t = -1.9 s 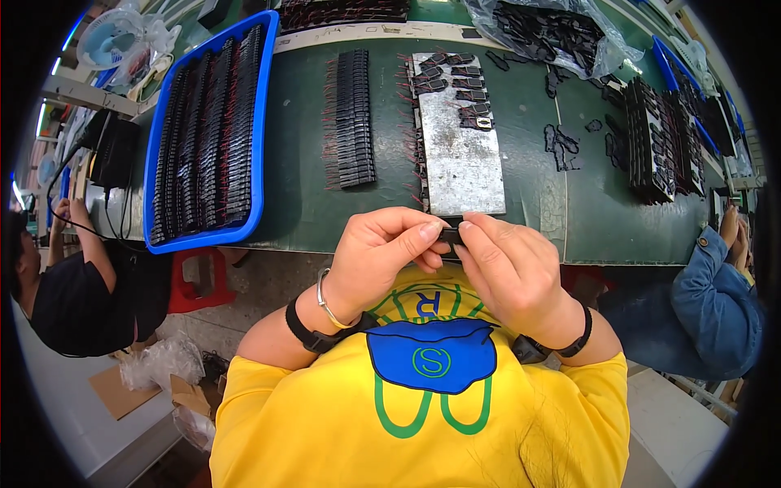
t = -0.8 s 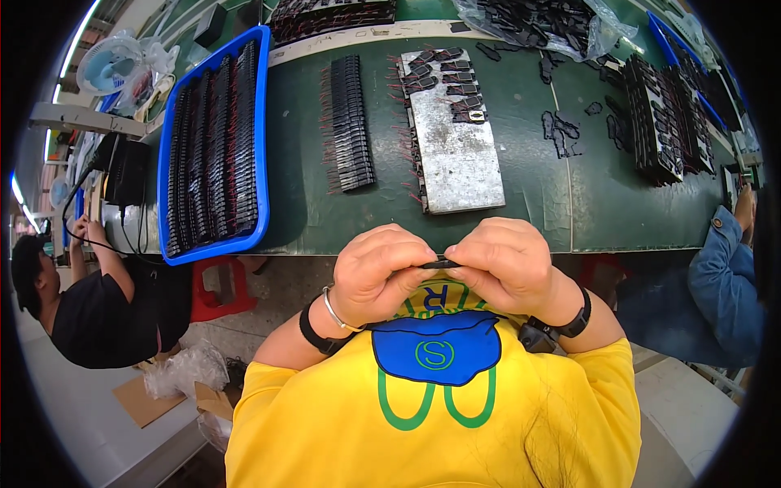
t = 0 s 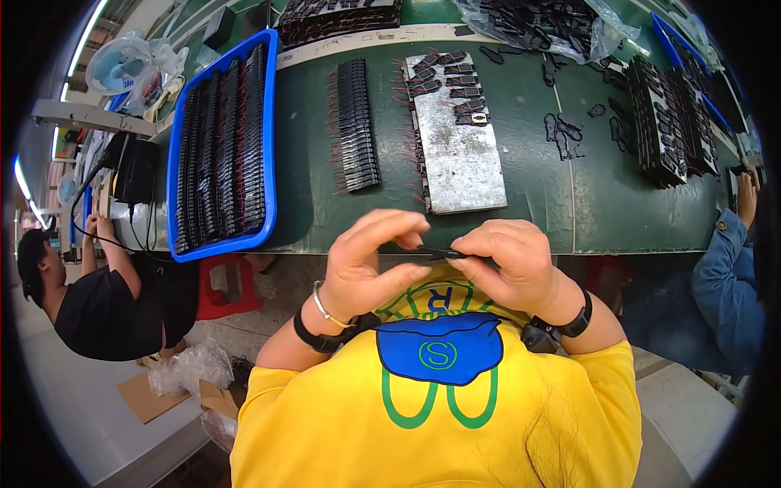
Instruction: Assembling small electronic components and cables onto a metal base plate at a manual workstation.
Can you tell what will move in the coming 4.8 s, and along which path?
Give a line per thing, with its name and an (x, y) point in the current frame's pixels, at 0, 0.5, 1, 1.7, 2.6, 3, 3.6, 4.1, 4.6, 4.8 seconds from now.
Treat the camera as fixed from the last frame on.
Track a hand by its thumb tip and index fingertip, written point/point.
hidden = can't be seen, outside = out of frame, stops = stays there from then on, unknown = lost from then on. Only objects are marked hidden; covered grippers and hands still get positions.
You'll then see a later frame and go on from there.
black component with red wires: (442, 254) (371, 203) (356, 190) (359, 173) stops
black component with red wires: (471, 120) (471, 120) (475, 119) (451, 226) (454, 245) (448, 251) (452, 238) (449, 238) (443, 246) (439, 249)
left hand: (427, 260)/(421, 236) (366, 218)/(364, 210) (354, 198)/(346, 189) (417, 245)/(415, 212) (436, 251)/(442, 242) (433, 254)/(435, 241) (441, 231)/(442, 223) (439, 229)/(443, 227) (423, 235)/(433, 240) (421, 238)/(429, 243)
right hand: (455, 264)/(461, 250) (491, 218)/(496, 203) (492, 129)/(491, 111) (464, 238)/(468, 219) (458, 257)/(456, 233) (459, 264)/(458, 242) (467, 251)/(461, 237) (467, 256)/(461, 239) (459, 257)/(459, 244) (458, 260)/(458, 245)

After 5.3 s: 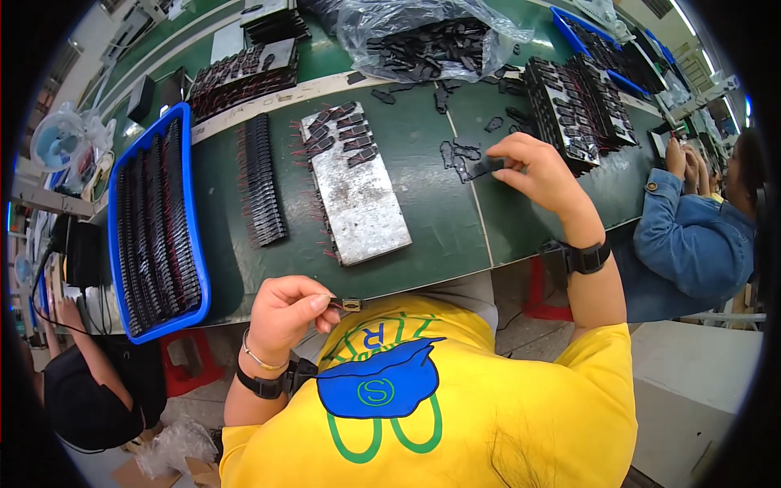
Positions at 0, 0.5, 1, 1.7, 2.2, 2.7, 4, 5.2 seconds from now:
black component with red wires: (347, 304) (359, 294) (367, 280) (368, 287) (362, 284) (363, 301) (358, 303) (325, 287)
black plastic cover: (484, 167) (488, 183) (370, 270) (369, 286) (362, 282) (363, 300) (358, 302) (325, 288)
left hand: (319, 297)/(328, 298) (331, 287)/(338, 288) (345, 276)/(354, 279) (347, 281)/(364, 281) (358, 299)/(357, 286) (351, 310)/(344, 299) (347, 310)/(343, 298) (314, 298)/(312, 286)
right hand: (498, 176)/(496, 157) (494, 199)/(492, 182) (390, 292)/(382, 277) (389, 290)/(378, 276) (384, 295)/(370, 275) (378, 312)/(374, 288) (367, 307)/(371, 295) (368, 302)/(368, 282)

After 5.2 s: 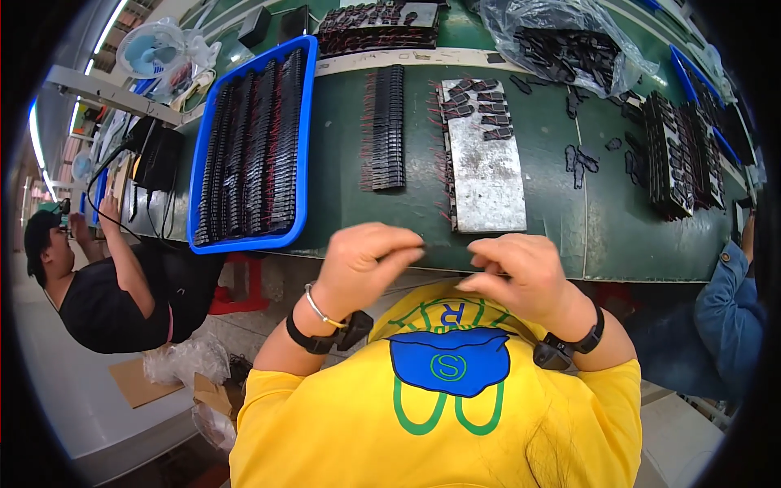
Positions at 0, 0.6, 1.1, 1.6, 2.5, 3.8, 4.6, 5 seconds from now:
black component with red wires: (427, 249) (384, 193) stops
black component with red wires: (498, 133) (499, 134) (467, 230) (471, 254) (473, 247) (456, 264) stops
black plastic cover: (427, 249) (384, 193) hidden hidden hidden hidden hidden hidden
left hand: (412, 256)/(415, 243) (374, 204)/(371, 190) (444, 232)/(448, 221) (451, 250)/(455, 242) (453, 253)/(460, 237) (432, 249)/(441, 252) stops
right hand: (468, 275)/(477, 255) (511, 143)/(510, 125) (483, 239)/(486, 216) (474, 269)/(478, 244) (489, 260)/(490, 249) (591, 154)/(593, 140) (590, 154)/(586, 147) (585, 138)/(587, 129)

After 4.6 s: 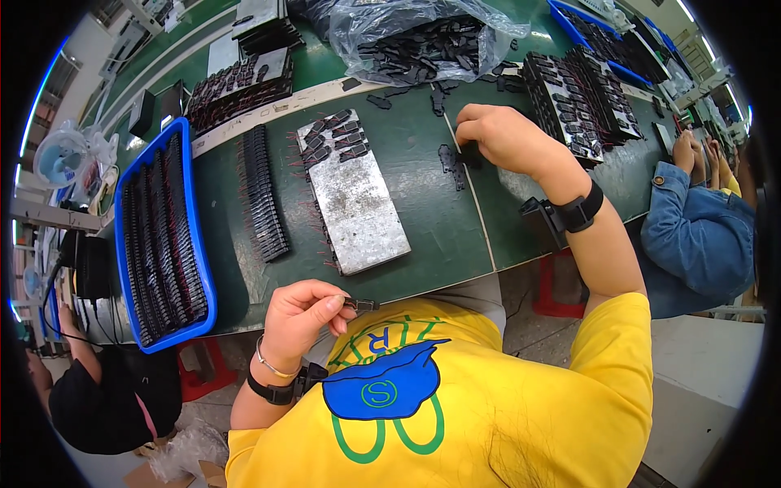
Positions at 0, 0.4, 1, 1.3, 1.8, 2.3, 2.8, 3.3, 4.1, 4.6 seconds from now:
black component with red wires: (361, 305) (360, 306) (370, 285) (368, 283) (364, 288) (363, 293) (360, 292) (359, 300) (362, 321) (360, 314)
black plastic cover: hidden (455, 127) (481, 159) (421, 258) (360, 280) (364, 292) (360, 291) (359, 299) (362, 320) (360, 313)
left hand: (334, 299)/(344, 297) (334, 300)/(343, 298) (339, 282)/(351, 282) (338, 283)/(350, 282) (344, 284)/(359, 282) (343, 289)/(359, 285) (357, 304)/(357, 292) (347, 312)/(344, 299) (360, 327)/(353, 316) (357, 324)/(350, 310)
right hand: (472, 143)/(466, 138) (463, 129)/(464, 119) (481, 172)/(479, 155) (428, 270)/(420, 245) (386, 296)/(377, 284) (388, 296)/(375, 286) (381, 298)/(370, 286) (376, 301)/(368, 280) (374, 327)/(372, 314) (374, 322)/(370, 306)

